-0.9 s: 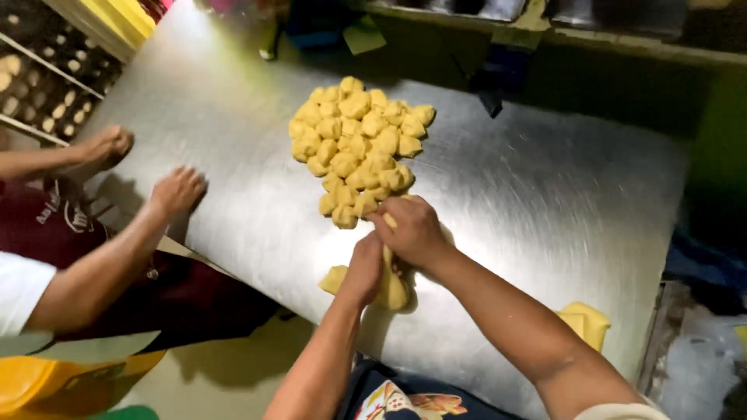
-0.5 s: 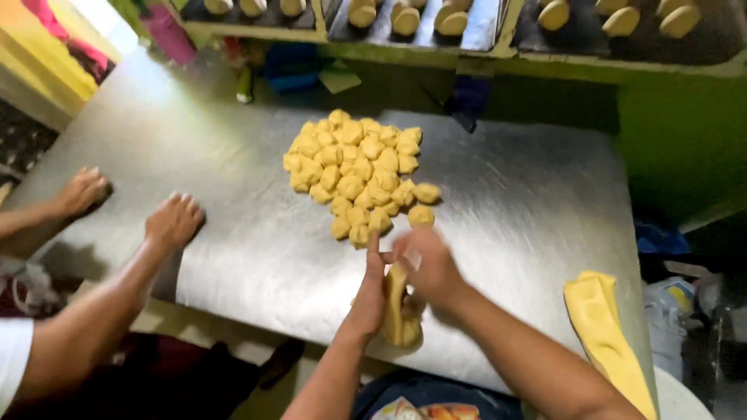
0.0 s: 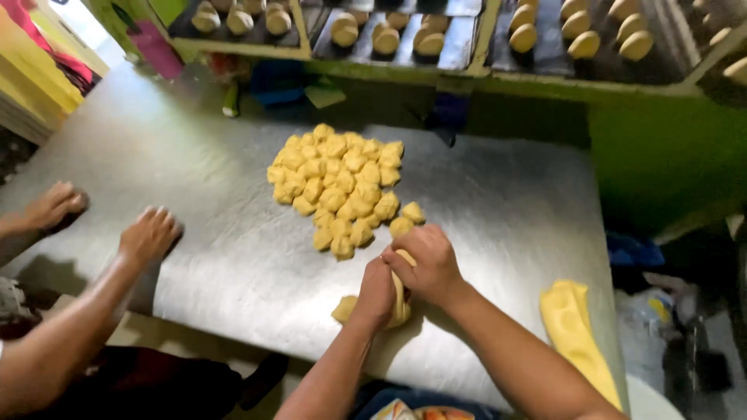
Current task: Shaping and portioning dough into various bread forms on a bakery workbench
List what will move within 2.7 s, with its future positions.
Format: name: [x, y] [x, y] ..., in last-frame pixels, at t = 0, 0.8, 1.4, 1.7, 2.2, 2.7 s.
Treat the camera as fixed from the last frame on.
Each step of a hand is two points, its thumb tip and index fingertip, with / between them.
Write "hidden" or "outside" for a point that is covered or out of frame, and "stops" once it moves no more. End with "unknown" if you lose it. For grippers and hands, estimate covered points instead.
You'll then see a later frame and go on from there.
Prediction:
short yellow dough log: [398, 296] [370, 296] [376, 319] [395, 292] [371, 318] [337, 380]
left hand: [388, 251]/[410, 269] [339, 258]/[361, 269] [360, 268]/[383, 270] [403, 266]/[405, 272] [326, 281]/[343, 269] [399, 371]/[401, 378]
right hand: [382, 257]/[391, 250] [353, 268]/[351, 248] [364, 260]/[381, 271] [386, 229]/[395, 226] [345, 296]/[356, 289] [326, 260]/[341, 219]

